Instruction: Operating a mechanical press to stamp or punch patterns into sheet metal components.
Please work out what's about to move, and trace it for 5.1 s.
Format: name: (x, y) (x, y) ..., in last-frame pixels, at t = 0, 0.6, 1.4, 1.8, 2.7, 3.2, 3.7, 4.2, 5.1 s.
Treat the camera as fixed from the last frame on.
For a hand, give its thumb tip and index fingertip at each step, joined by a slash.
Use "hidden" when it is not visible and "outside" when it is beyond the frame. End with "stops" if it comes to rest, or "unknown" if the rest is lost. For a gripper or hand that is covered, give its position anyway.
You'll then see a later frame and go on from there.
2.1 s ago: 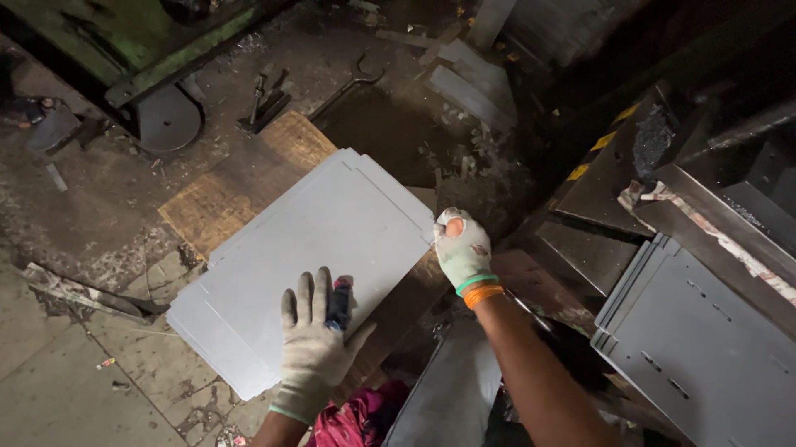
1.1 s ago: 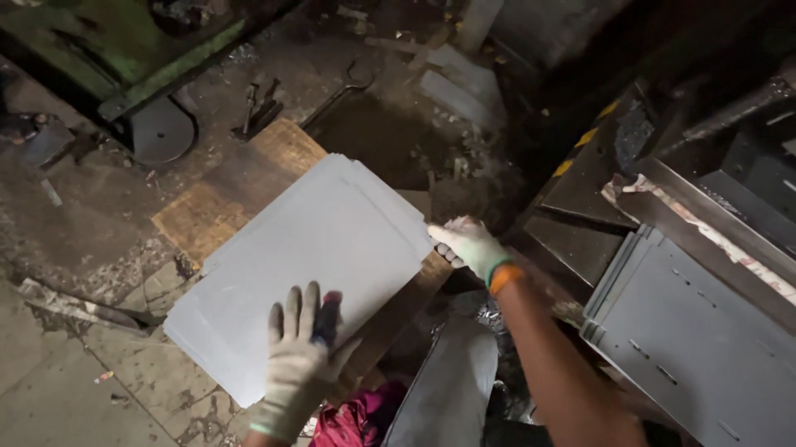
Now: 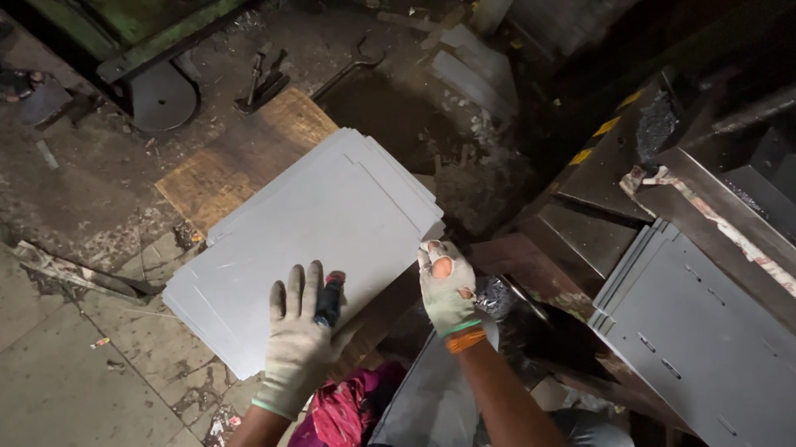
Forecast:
left hand: (356, 326)/(335, 271) (362, 321)/(335, 270) (355, 332)/(324, 278) (359, 327)/(325, 274) (356, 325)/(325, 274) (357, 324)/(325, 272) (347, 333)/(314, 283) stops
right hand: (422, 251)/(426, 248) (423, 245)/(428, 241) (445, 253)/(436, 250) (440, 234)/(437, 231) (445, 209)/(440, 207) (443, 204)/(443, 208) (451, 209)/(443, 220) (444, 210)/(437, 209) (446, 188)/(444, 205)

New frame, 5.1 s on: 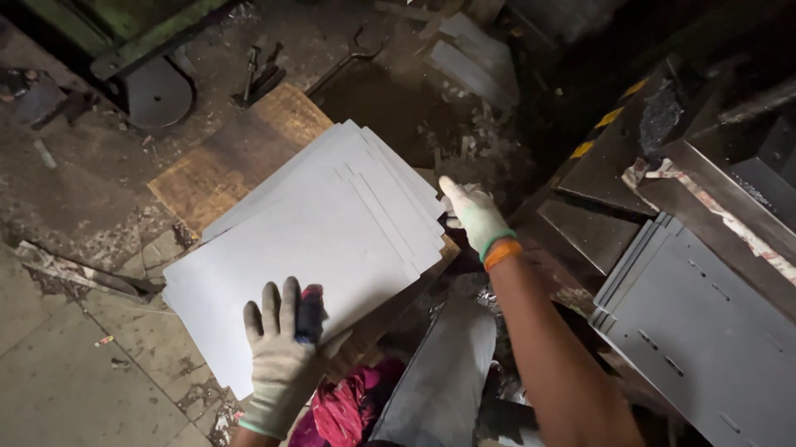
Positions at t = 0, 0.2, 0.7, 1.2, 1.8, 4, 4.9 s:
stack of grey metal sheets: (305, 246) (302, 251) (304, 249) (303, 246) (304, 249) (539, 335) (539, 335)
left hand: (343, 333)/(309, 283) (334, 341)/(305, 291) (343, 340)/(308, 287) (341, 341)/(308, 288) (341, 334)/(320, 274) outside (331, 343)/(338, 304)
right hand: (444, 181)/(443, 199) (446, 191)/(449, 214) (444, 207)/(438, 204) (446, 218)/(441, 213) (493, 298)/(480, 281) (647, 440)/(625, 418) outside

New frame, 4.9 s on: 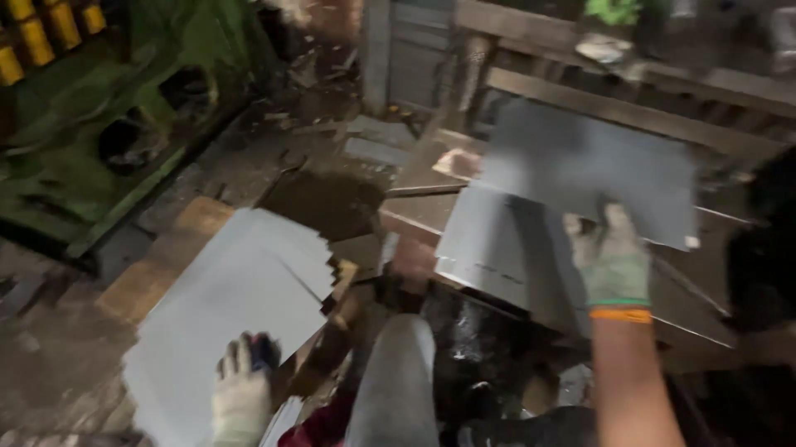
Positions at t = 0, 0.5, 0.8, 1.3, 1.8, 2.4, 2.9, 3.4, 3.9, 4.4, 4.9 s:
grey metal sheet: (587, 171) (576, 271) (539, 345) (502, 349) (534, 338) (568, 171) (586, 181) (607, 186) (616, 209) (560, 277) (560, 277)
grey metal sheet: (224, 335) (354, 229) (587, 177) (599, 182) (595, 187) (537, 295) (541, 316) (547, 342) (516, 230) (603, 180) (600, 183)
left hand: (260, 375)/(257, 338) (379, 304)/(374, 259) (543, 192)/(528, 200) (558, 189)/(547, 195) (523, 292)/(500, 303) (537, 185)/(530, 193) (567, 197)/(548, 202) (546, 281)/(529, 276) (459, 238)/(458, 244) (576, 200)/(563, 208) (575, 200)/(564, 208)
right hand: (617, 201)/(602, 195) (576, 322)/(563, 313) (556, 402)/(568, 397) (539, 428)/(523, 405) (582, 375)/(593, 353) (563, 370)/(553, 348) unknown

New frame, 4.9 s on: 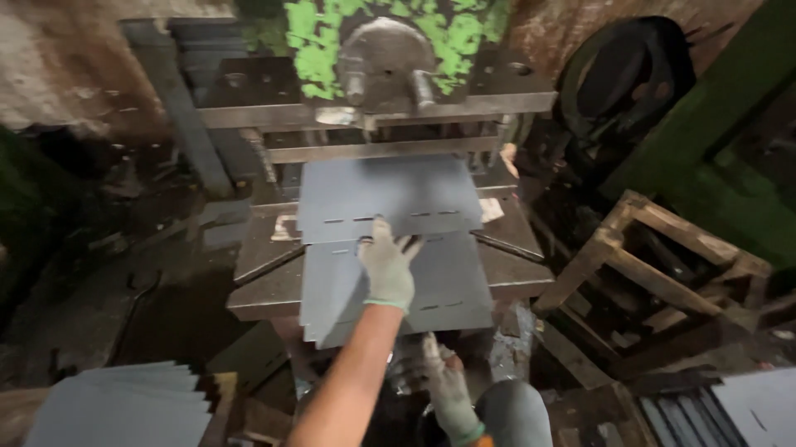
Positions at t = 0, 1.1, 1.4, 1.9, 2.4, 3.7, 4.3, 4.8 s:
grey metal sheet: (388, 199) (396, 313) (400, 347) (404, 369) (410, 375) (382, 218) stops
grey metal sheet: hidden (80, 390) (344, 242) (385, 209) (386, 207) hidden hidden (378, 379)
left hand: (378, 218)/(381, 227) (159, 412)/(154, 400) (314, 278)/(317, 291) (370, 230)/(372, 238) (378, 236)/(378, 245) (375, 237)/(373, 242) (381, 235)/(384, 241) (341, 341)/(341, 345)
right hand: (439, 338)/(415, 340) (434, 364)/(425, 352) (426, 398)/(435, 376) (436, 422)/(440, 393) (463, 422)/(457, 401) unknown

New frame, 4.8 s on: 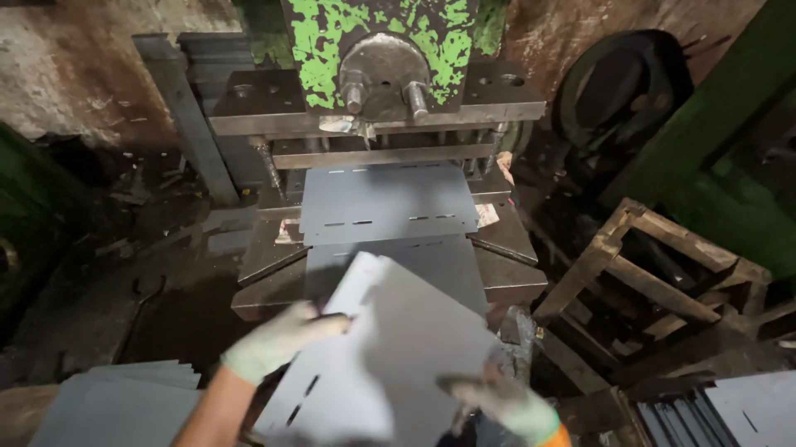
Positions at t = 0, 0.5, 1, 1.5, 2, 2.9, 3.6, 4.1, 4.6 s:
grey metal sheet: (387, 202) (415, 236) (392, 285) (392, 285) (392, 285) hidden hidden hidden hidden
grey metal sheet: (379, 360) (316, 290) (386, 199) (384, 211) (395, 205) (428, 291) (398, 286) stops
grey metal sheet: hidden hidden hidden hidden hidden (260, 300) (398, 204) (397, 211) (388, 204)
left hand: (345, 322)/(345, 328) (273, 339)/(269, 330) (373, 221)/(374, 229) (370, 221)/(373, 228) (279, 329)/(281, 321) (208, 347)/(207, 342) (377, 224)/(378, 232) (379, 224)/(379, 232) outside/(142, 444)
right hand: (454, 383)/(442, 367) (428, 287)/(411, 276) (428, 343)/(417, 334) (421, 336)/(406, 351) (415, 217)/(399, 216) (435, 341)/(425, 328) (429, 335)/(417, 330) (430, 315)/(409, 327) (416, 216)/(404, 213)

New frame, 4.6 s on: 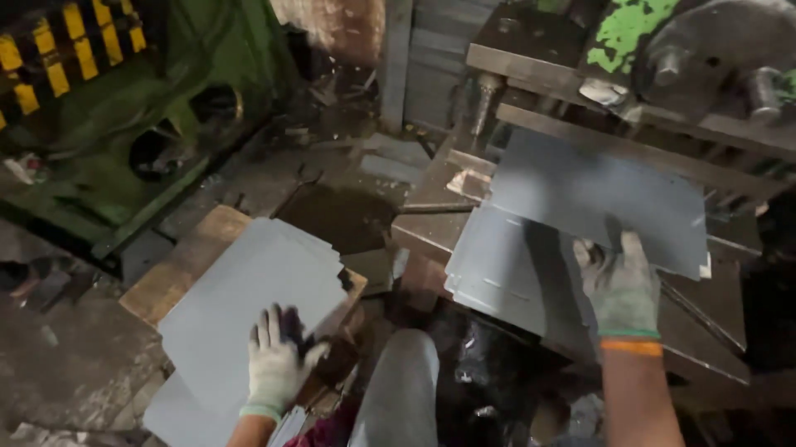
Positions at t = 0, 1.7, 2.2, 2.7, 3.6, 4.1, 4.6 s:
grey metal sheet: (599, 205) hidden hidden hidden (592, 225) (634, 217) (637, 226)
grey metal sheet: (249, 317) (643, 202) (679, 222) (679, 222) (608, 350) (603, 385) (598, 415)
left hand: (316, 346)/(290, 307) (568, 206)/(560, 216) (564, 227)/(576, 238) (453, 215)/(434, 190) (568, 276)/(554, 230) (606, 224)/(596, 228) (628, 267)/(603, 265)

